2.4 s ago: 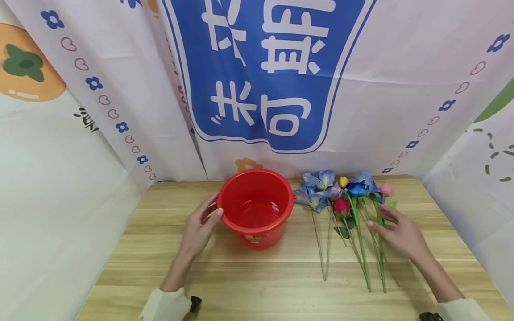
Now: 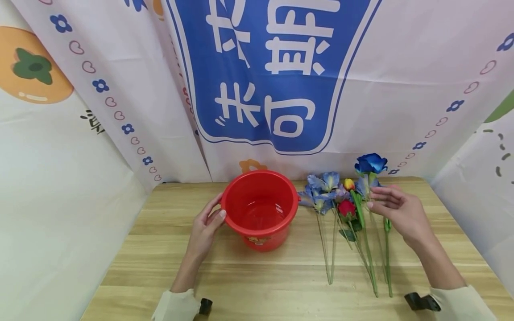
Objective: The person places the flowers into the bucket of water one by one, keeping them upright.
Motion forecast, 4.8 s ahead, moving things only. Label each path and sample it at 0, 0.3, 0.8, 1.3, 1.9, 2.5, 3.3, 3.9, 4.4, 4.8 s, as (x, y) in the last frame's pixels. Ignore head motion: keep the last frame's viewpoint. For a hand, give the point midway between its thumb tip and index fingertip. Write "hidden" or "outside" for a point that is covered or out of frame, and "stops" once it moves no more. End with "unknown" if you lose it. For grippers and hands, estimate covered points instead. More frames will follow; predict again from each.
blue rose with gold stem: (371, 166) (363, 156) (336, 138) (314, 117) (295, 104) (275, 123) (255, 143) (247, 153) (246, 158) (246, 161)
right hand: (361, 196) (352, 188) (326, 173) (303, 154) (281, 139) (264, 154) (250, 170) (245, 180) stops

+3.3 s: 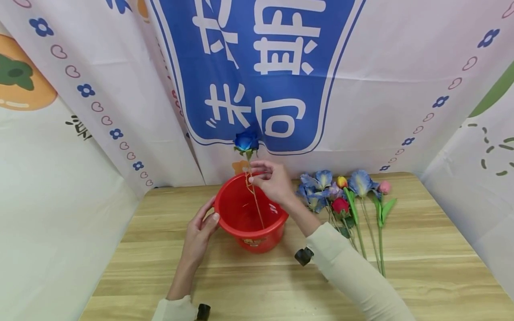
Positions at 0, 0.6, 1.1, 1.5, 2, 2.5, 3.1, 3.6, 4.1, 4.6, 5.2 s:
blue rose with gold stem: (247, 144) (239, 154) (238, 160) stops
right hand: (243, 172) (238, 181) (239, 186) (239, 185) (252, 178) (292, 181) (335, 193) (349, 202) (346, 207) (339, 220) (339, 224)

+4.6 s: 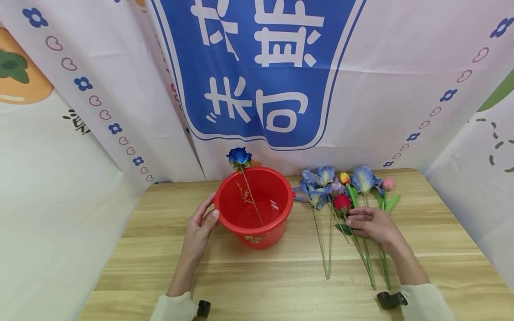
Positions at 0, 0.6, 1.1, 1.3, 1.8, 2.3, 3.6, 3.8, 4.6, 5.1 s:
red rose: (342, 204) (342, 204) (342, 203) (340, 200) (346, 189) (342, 179) (299, 118) (292, 111) (264, 134) (257, 146)
right hand: (341, 217) (341, 221) (341, 220) (340, 218) (344, 209) (339, 199) (293, 144) (286, 139) (260, 156) (254, 166)

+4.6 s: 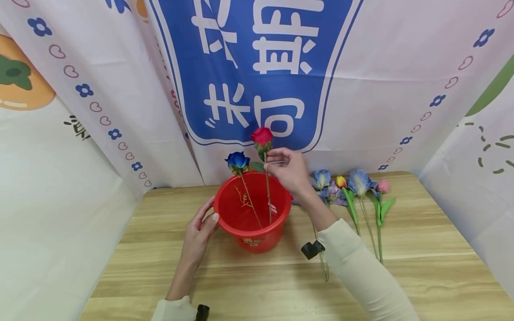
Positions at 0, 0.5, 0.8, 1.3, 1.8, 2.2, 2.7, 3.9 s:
red rose: (262, 138) (255, 150) (254, 151) (253, 165) stops
right hand: (258, 159) (253, 170) (252, 171) (262, 170) (303, 170) (330, 177) (351, 193) (346, 210)

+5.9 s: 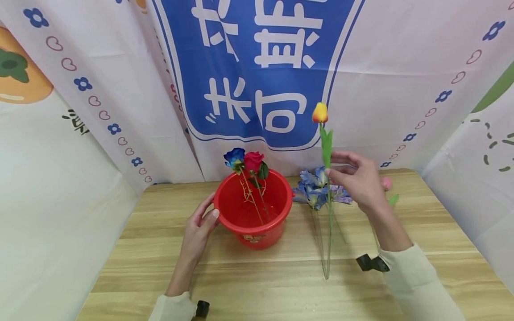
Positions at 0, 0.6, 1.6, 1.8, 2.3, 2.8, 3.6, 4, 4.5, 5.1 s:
yellow tulip: (320, 113) (280, 88) (239, 98) (233, 110) (218, 132) (207, 153) (197, 164) stops
right hand: (320, 164) (281, 143) (241, 150) (237, 158) (230, 174) (230, 179) (255, 171) (286, 168) (309, 175) (318, 189)

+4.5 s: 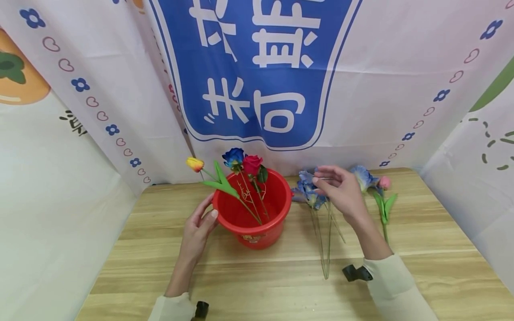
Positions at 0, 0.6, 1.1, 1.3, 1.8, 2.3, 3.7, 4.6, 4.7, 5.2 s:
light blue iris: (309, 192) (309, 192) (309, 192) (309, 192) (310, 191) (312, 186) (308, 143) (263, 113) (255, 115) (232, 138)
right hand: (308, 175) (317, 188) (311, 199) (309, 204) (307, 212) (306, 209) (297, 167) (255, 143) (249, 146) (228, 164)

